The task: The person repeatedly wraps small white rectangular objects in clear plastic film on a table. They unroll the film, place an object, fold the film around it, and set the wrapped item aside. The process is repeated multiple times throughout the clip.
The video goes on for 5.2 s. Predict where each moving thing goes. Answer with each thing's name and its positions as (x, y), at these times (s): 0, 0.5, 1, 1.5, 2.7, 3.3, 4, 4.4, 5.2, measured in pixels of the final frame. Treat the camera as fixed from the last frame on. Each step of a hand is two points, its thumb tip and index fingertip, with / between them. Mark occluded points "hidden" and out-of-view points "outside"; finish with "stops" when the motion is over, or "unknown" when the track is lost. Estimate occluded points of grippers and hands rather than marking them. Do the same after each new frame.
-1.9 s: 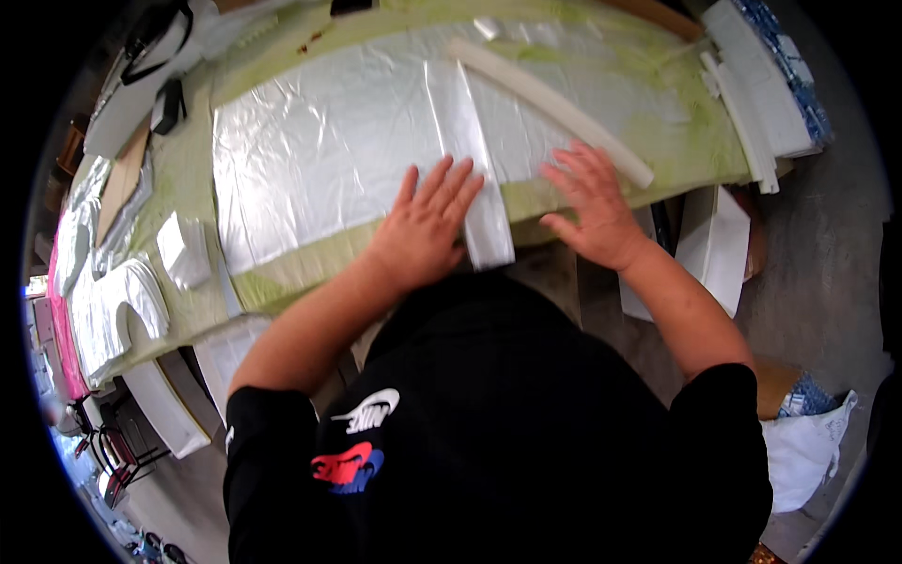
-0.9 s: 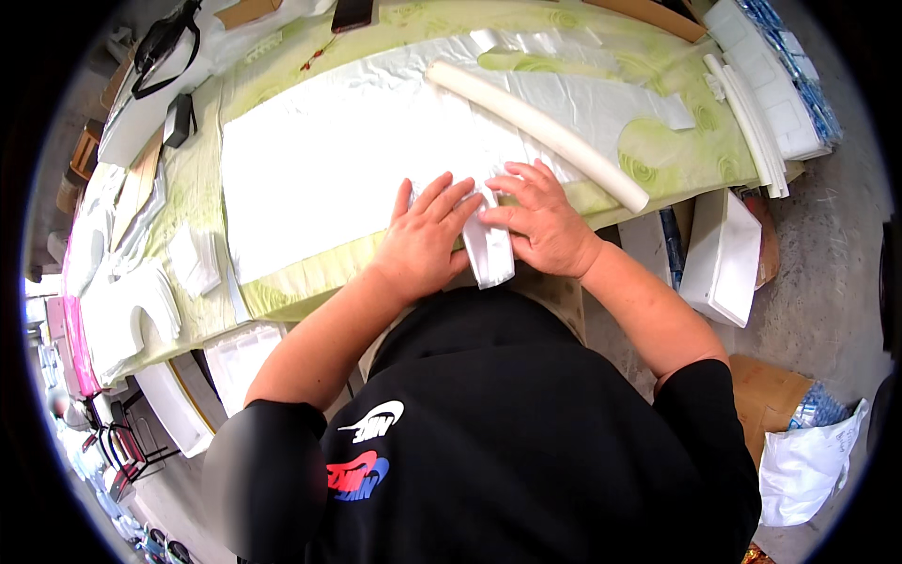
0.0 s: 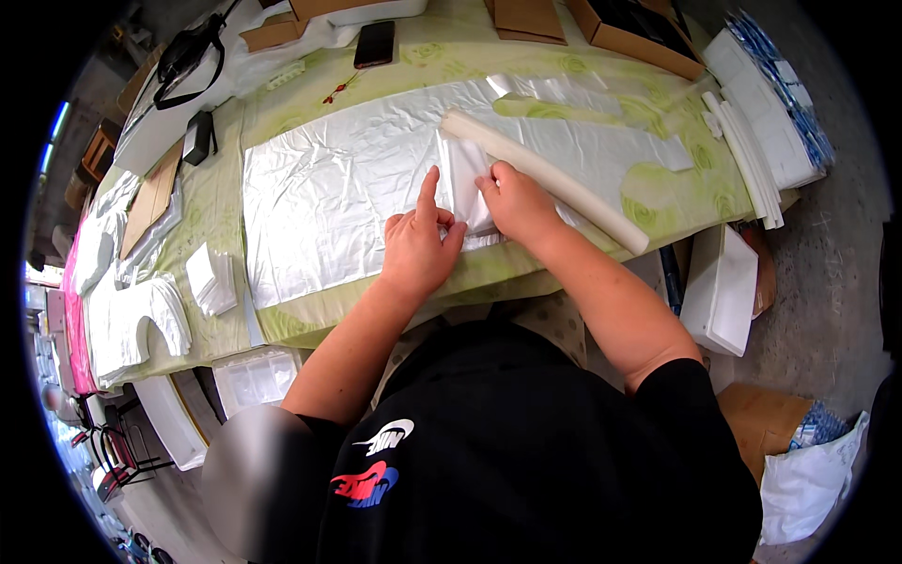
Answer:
thin translucent plastic film sheet: (468, 186) (465, 181) (483, 221) (480, 223) (484, 233) (479, 211) (487, 206) (482, 199) (450, 306)
left hand: (457, 230)/(431, 173) (495, 230)/(470, 170) (489, 290)/(492, 227) (485, 288)/(484, 224) (460, 274)/(482, 229) (463, 231)/(453, 225) (480, 227)/(482, 189) (480, 306)/(487, 272) (423, 298)/(420, 282)
right hand: (479, 180)/(491, 186) (479, 178)/(493, 171) (505, 267)/(513, 249) (501, 283)/(495, 254) (503, 263)/(486, 239) (499, 231)/(509, 230) (498, 218)/(507, 203) (494, 213)/(497, 178) (460, 283)/(455, 263)

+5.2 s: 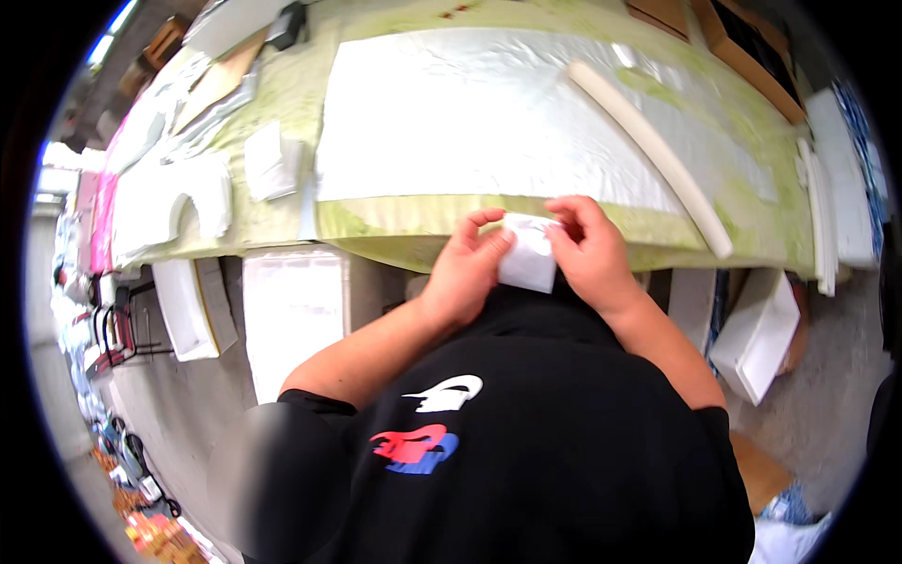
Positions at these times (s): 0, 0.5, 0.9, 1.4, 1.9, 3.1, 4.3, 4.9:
white foam tube: (657, 152) (657, 152) (657, 152) (643, 142) (604, 143) (603, 150) stops
thin translucent plastic film sheet: (527, 252) (285, 148) (267, 150) (267, 157) stops
thin translucent plastic film sheet: hidden hidden hidden (514, 123) (514, 123) (528, 120) (584, 138) (551, 137)
left hand: (505, 234)/(503, 219) (271, 158)/(270, 131) (247, 153)/(246, 138) (346, 173)/(347, 166) (604, 171)/(619, 144) (665, 186)/(656, 176) (703, 121)/(693, 116) (481, 91)/(463, 72)
right hand: (549, 230)/(549, 208) (541, 231)/(540, 214) (552, 231)/(549, 216) (690, 225)/(694, 186) (593, 199)/(620, 157) (667, 255)/(672, 244) (683, 164)/(687, 130) (719, 158)/(737, 148)

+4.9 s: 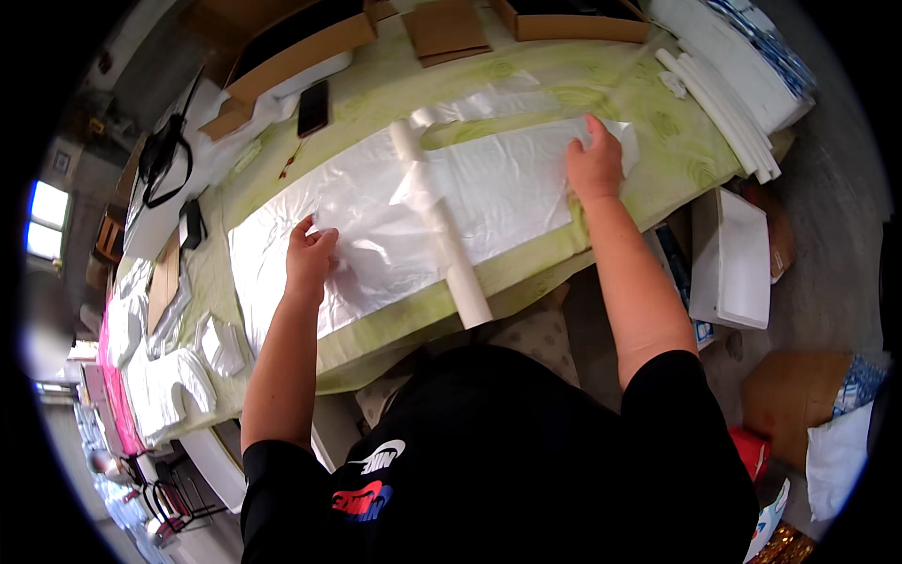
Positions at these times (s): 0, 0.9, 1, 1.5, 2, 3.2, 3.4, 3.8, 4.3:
white foam tube: (440, 221) (421, 229) (422, 226) (368, 245) (357, 253) (264, 299) (267, 288) (358, 266) (364, 273)
thin translucent plastic film sheet: (444, 204) (468, 192) (469, 188) (455, 205) (422, 212) (284, 274) (290, 260) (381, 229) (390, 237)
left hand: (332, 225)/(317, 213) (422, 234)/(432, 200) (426, 234)/(431, 216) (394, 275)/(388, 243) (347, 296)/(338, 282) (271, 294)/(238, 265) (275, 288)/(241, 252) (346, 254)/(313, 220) (350, 253)/(325, 231)
right hand: (575, 140)/(589, 116) (439, 272)/(427, 253) (446, 236)/(437, 218) (389, 184)/(396, 152) (349, 306)/(334, 272) (380, 362)/(366, 359) (385, 357)/(371, 348) (383, 304)/(384, 276) (402, 291)/(404, 302)

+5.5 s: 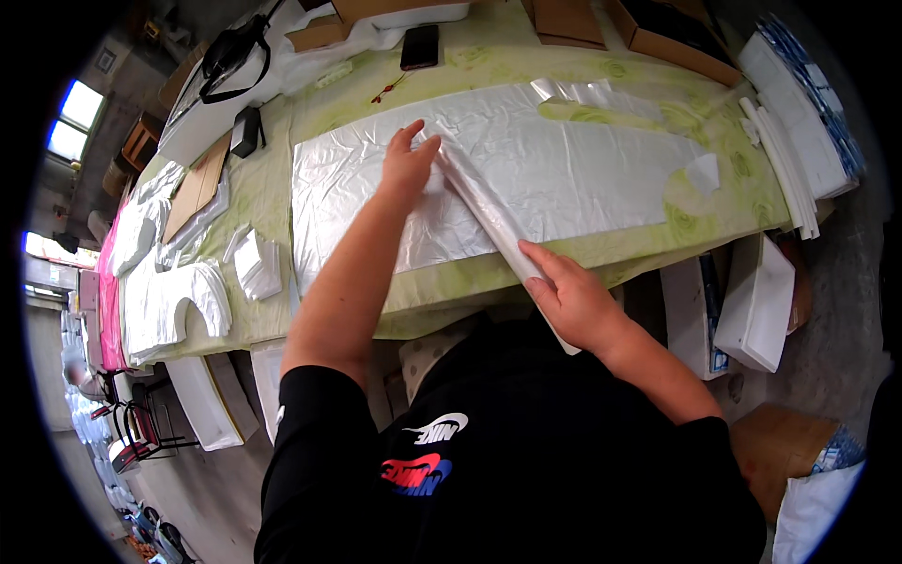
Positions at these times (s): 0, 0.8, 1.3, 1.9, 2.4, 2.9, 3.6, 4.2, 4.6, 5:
white foam tube: (505, 240) (546, 259) (644, 353) (549, 205) (560, 198) (640, 136) stops
thin translucent plastic film sheet: (486, 211) (504, 213) (508, 217) (504, 230) (511, 237) (513, 242) (517, 243) (512, 195) stops
left hand: (434, 139)/(423, 124) (441, 145)/(432, 141) (442, 148)/(425, 119) (497, 295)/(534, 270) (488, 287)/(526, 256) (488, 282)/(527, 240) (495, 286)/(510, 242) (494, 237)/(482, 192) (499, 246)/(499, 214) (526, 265)/(519, 204)
right hand: (532, 282)/(523, 244) (596, 365)/(605, 301) (673, 425)/(680, 384) (625, 246)/(616, 203) (636, 247)/(627, 205) (537, 309)/(514, 297) (538, 275)/(523, 261) (518, 206)/(528, 210) (522, 208)/(536, 192) (528, 232)/(541, 207)

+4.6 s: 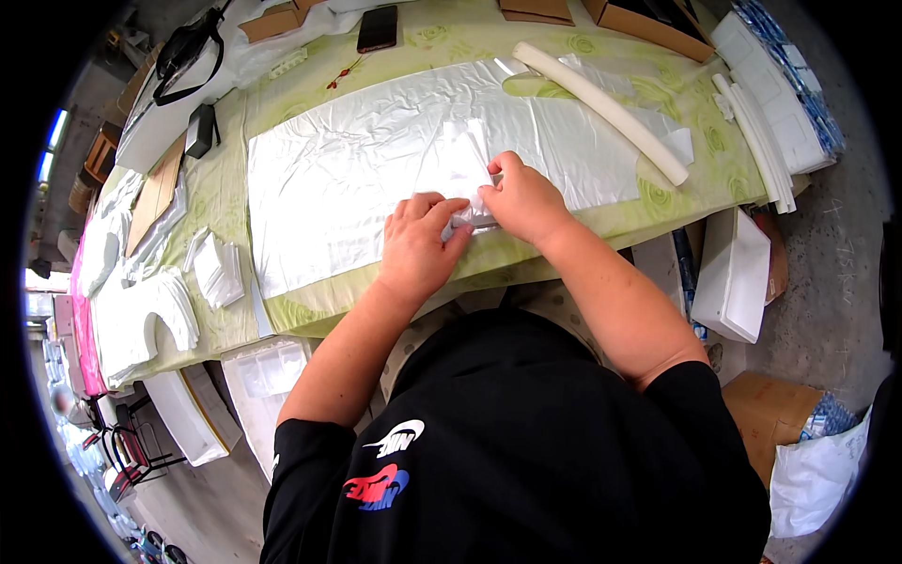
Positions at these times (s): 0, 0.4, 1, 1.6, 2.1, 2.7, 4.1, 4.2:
thin translucent plastic film sheet: (469, 179) (474, 183) (501, 222) (498, 195) (501, 196) (469, 301) (211, 330) (211, 330)
left hand: (462, 232)/(459, 199) (492, 250)/(479, 187) (468, 247)/(483, 223) (478, 212)/(468, 205) (503, 231)/(505, 185) (455, 279)/(471, 277) (201, 324)/(198, 313) (202, 321)/(200, 313)
right hand: (484, 191)/(497, 173) (492, 215)/(503, 188) (532, 246)/(521, 234) (519, 213)/(529, 217) (521, 212)/(519, 175) (481, 281)/(475, 250) (559, 201)/(559, 181) (584, 183)/(585, 160)

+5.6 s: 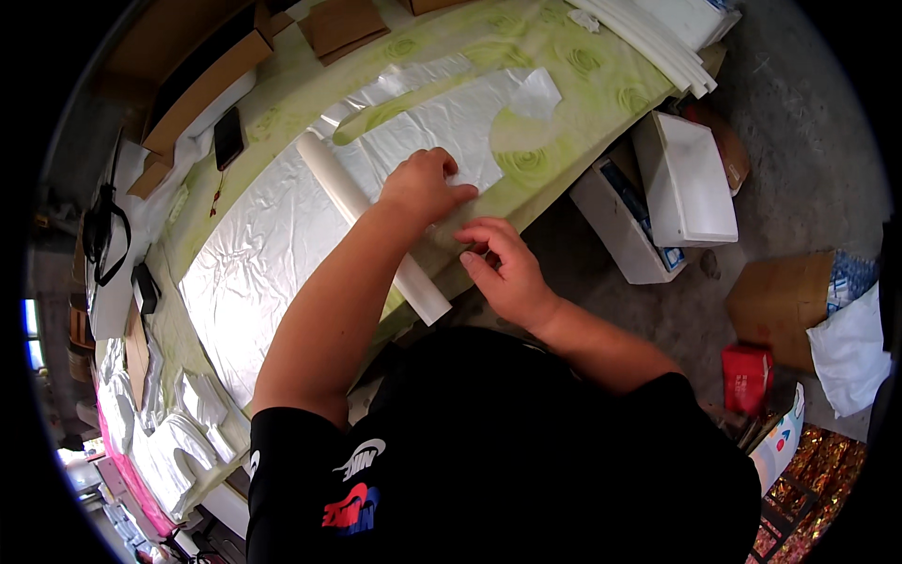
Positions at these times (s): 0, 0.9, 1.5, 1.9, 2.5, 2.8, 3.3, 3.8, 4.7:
white foam tube: (371, 226) (371, 226) (371, 226) (371, 226) (371, 226) (371, 226) (371, 226) (355, 235) (330, 258)
thin translucent plastic film sheet: (364, 209) (363, 214) (392, 167) (396, 165) (413, 164) (375, 209) (351, 209) stops
left hand: (466, 189)/(445, 171) (452, 173)/(444, 173) (437, 166)/(435, 170) (440, 172)/(436, 175) (333, 152)/(329, 141) (227, 283)/(217, 274) (333, 230)/(307, 197) (363, 247)/(332, 193) (348, 269)/(336, 233)
right hand: (464, 260)/(460, 239) (486, 237)/(483, 224) (494, 92)/(516, 53) (511, 79)/(506, 40) (483, 122)/(492, 82) (563, 94)/(572, 70) (435, 246)/(423, 224) (404, 301)/(387, 281) (355, 126)/(366, 97)

